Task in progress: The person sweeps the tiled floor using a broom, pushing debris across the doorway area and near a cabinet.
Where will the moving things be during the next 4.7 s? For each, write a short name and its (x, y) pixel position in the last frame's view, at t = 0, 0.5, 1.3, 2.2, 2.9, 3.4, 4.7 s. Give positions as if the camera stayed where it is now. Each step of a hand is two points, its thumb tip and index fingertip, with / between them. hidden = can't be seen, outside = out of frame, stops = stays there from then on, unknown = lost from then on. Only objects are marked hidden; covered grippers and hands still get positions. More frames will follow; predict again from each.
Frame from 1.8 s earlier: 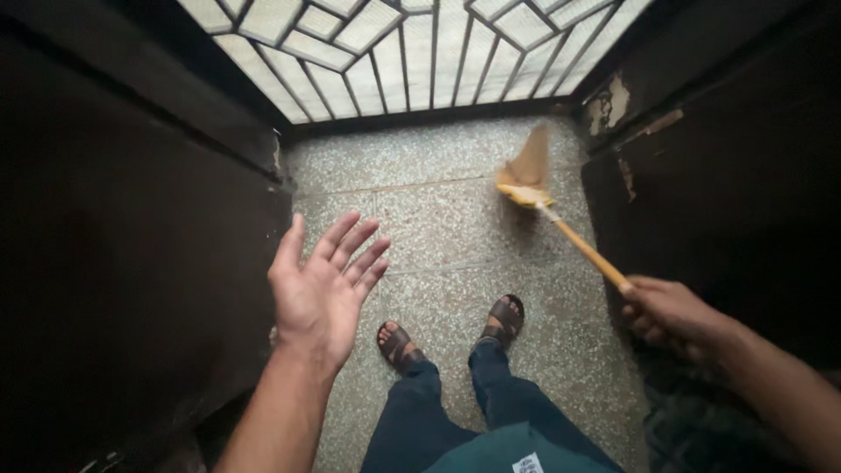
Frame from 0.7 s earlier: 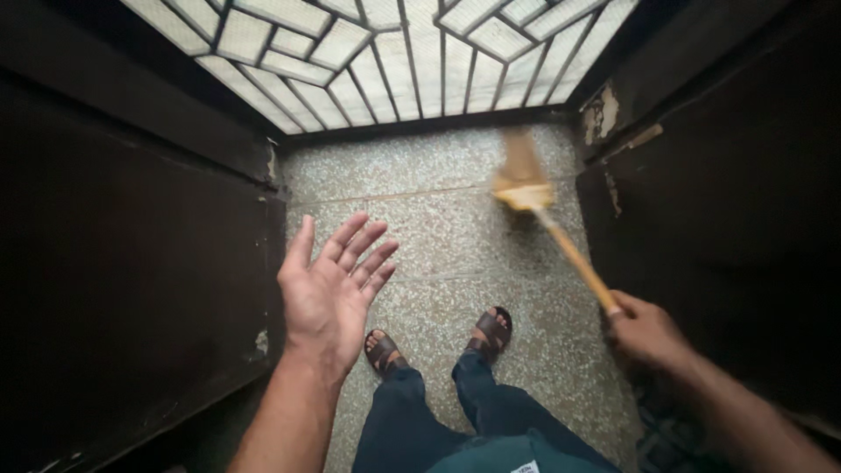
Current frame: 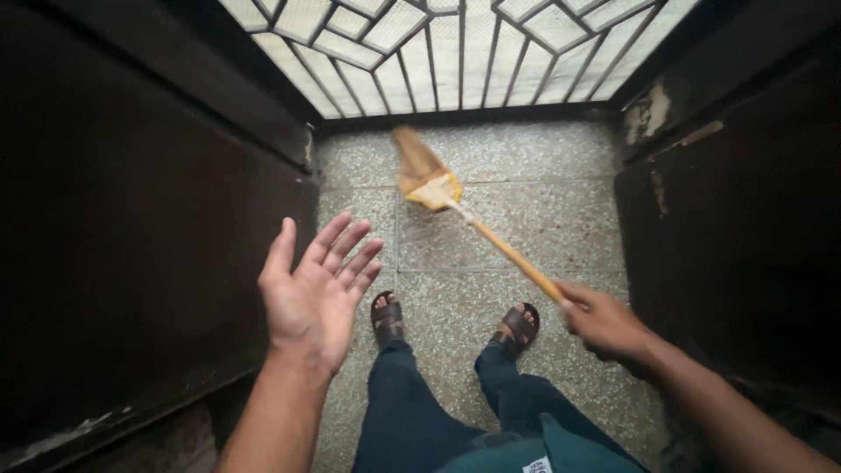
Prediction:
straw broom with yellow handle: (470, 219) (628, 251) (527, 256) (497, 260) (652, 382) (537, 305) (519, 309)
left hand: (284, 222)/(351, 215) (328, 203)/(387, 209) (333, 194)/(391, 203) (382, 196)/(428, 211) (437, 196)/(473, 214) (455, 208)/(488, 227) (437, 215)/(466, 229)
right hand: (563, 304)/(551, 282) (665, 316)/(654, 324) (589, 394)/(591, 367) (522, 351)/(521, 331) (655, 472)/(656, 450) (537, 405)/(537, 383) (524, 405)/(521, 393)

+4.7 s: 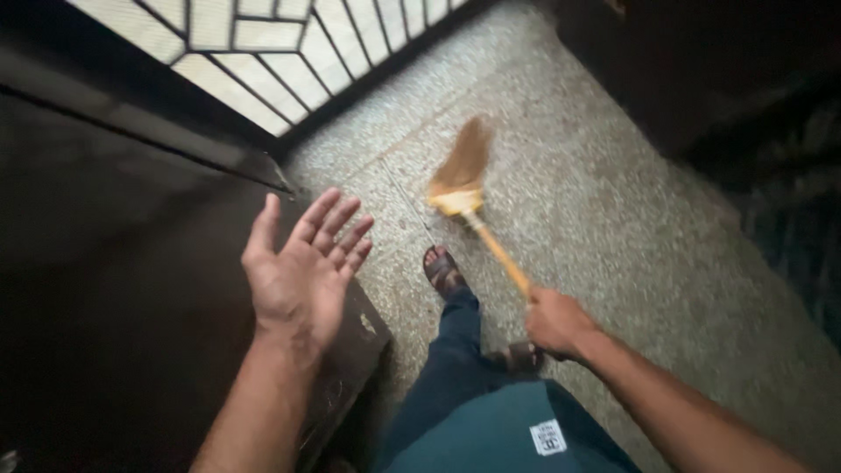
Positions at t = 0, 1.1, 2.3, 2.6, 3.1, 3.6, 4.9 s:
straw broom with yellow handle: (478, 226) (610, 270) (672, 360) (557, 294) (595, 259) (695, 379) (652, 300)
left hand: (268, 200)/(338, 192) (321, 199)/(384, 196) (457, 185)/(487, 201) (461, 184)/(485, 195) (438, 191)/(465, 199) (441, 193)/(476, 203) (379, 205)/(428, 203)
right hand: (529, 308)/(524, 299) (630, 360)/(633, 351) (679, 461)/(680, 454) (567, 409)/(571, 390) (626, 373)/(624, 359) (704, 457)/(703, 467) (667, 401)/(667, 397)

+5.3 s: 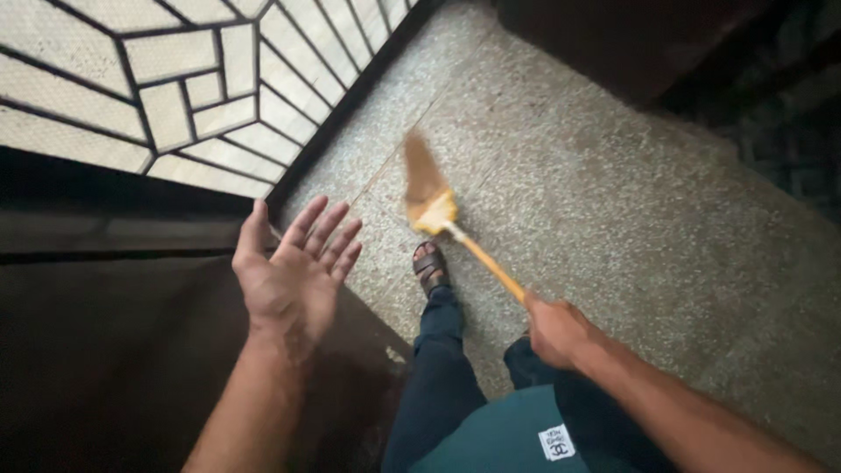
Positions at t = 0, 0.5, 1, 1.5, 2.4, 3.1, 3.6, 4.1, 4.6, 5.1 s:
straw broom with yellow handle: (463, 238) (528, 177) (550, 200) (436, 218) (469, 217) (524, 93) (452, 157) (537, 91) (476, 111) (509, 42)
left hand: (254, 207)/(327, 198) (215, 208)/(290, 194) (214, 197)/(293, 186) (209, 191)/(287, 180) (199, 196)/(294, 170) (125, 241)/(237, 188) (142, 233)/(241, 198) (141, 133)/(259, 118) (168, 124)/(264, 108) (161, 104)/(256, 91)
right hand: (533, 316)/(530, 307) (613, 279)/(612, 257) (607, 294)/(604, 288) (539, 294)/(527, 287) (565, 282)/(555, 268) (608, 152)/(609, 155) (570, 220)/(569, 218) (608, 173)/(606, 174) (594, 199)/(592, 178) (603, 109)/(603, 114)

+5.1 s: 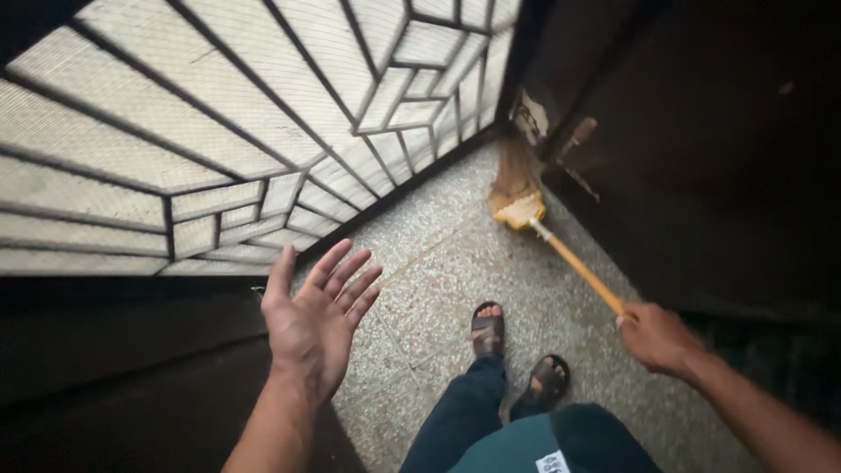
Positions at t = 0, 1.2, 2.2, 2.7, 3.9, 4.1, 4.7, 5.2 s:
straw broom with yellow handle: (548, 236) (408, 277) (318, 361) (423, 294) outside outside outside outside
left hand: (284, 249)/(350, 242) (145, 451)/(228, 394) outside outside outside outside outside outside
right hand: (618, 318)/(616, 319) (487, 295)/(486, 293) (399, 365)/(407, 369) (465, 322)/(472, 318) outside (191, 461)/(196, 462) outside/(164, 465) outside

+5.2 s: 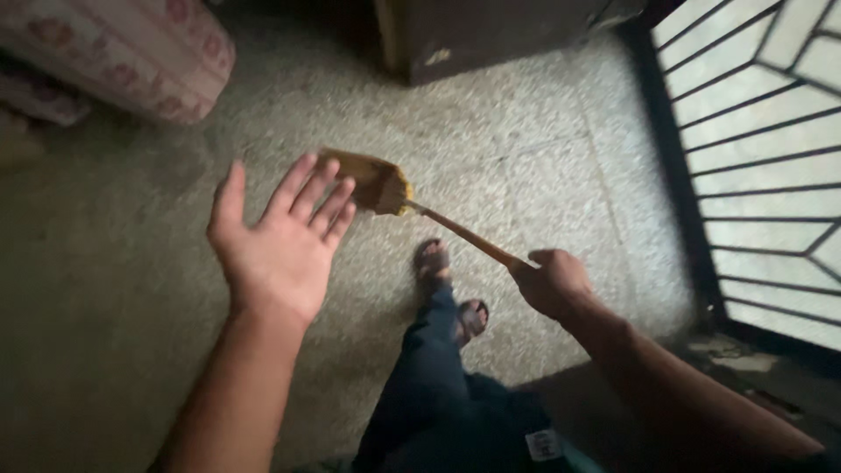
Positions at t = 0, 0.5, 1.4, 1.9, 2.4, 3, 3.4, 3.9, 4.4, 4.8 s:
straw broom with yellow handle: (423, 210) (514, 192) (524, 190) (522, 212) (500, 206) (548, 195) (496, 231) (597, 172) (455, 236) (380, 255)
left hand: (233, 168)/(316, 155) (227, 175)/(307, 164) (270, 162)/(345, 151) (281, 157)/(351, 148) (285, 163)/(358, 150) (277, 177)/(348, 163) (284, 172)/(356, 157) (284, 172)/(356, 158) (252, 207)/(331, 189) (186, 212)/(272, 191)
right hand: (514, 265)/(526, 263) (596, 294)/(591, 303) (595, 259)/(577, 240) (627, 319)/(617, 302) (614, 266)/(593, 250) (669, 307)/(654, 287) (613, 290)/(593, 275) (684, 258)/(681, 248) (555, 317)/(544, 299) (482, 316)/(465, 298)

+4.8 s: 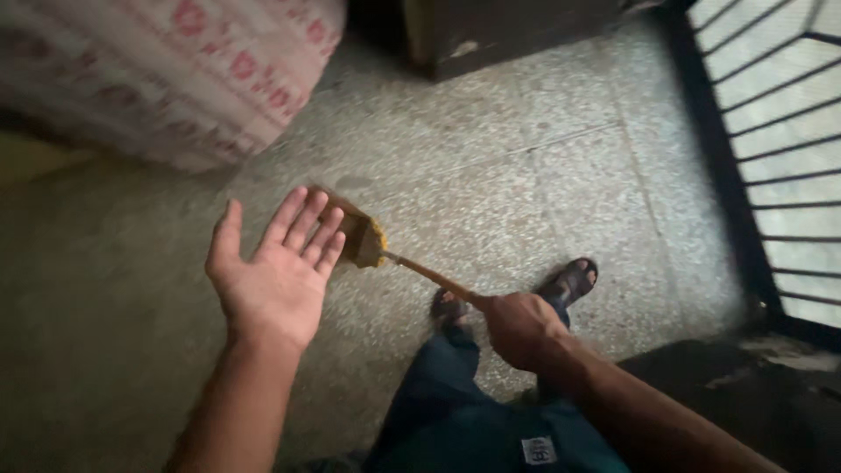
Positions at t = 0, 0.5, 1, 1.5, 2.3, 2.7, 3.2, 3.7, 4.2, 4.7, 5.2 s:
straw broom with yellow handle: (399, 260) (483, 195) (474, 194) (370, 219) (510, 166) (396, 192) (451, 176) (486, 177) (428, 210) (541, 223) (585, 373)
left hand: (229, 202)/(306, 188) (200, 195)/(272, 180) (170, 199)/(247, 189) (192, 147)/(262, 143) (217, 113)/(280, 123) (208, 83)/(274, 96) (220, 81)/(282, 97) (256, 83)/(312, 104) (288, 63)/(344, 83) (335, 91)/(383, 117) (509, 109)/(530, 144)
right hand: (503, 322)/(484, 305) (582, 269)/(582, 265) (563, 293)/(563, 288) (456, 242)/(441, 238) (559, 237)/(564, 242) (472, 239)/(458, 228) (538, 230)/(523, 218) (565, 254)/(558, 243) (511, 273)/(495, 260) (572, 331)/(574, 341) (569, 467)/(562, 463)

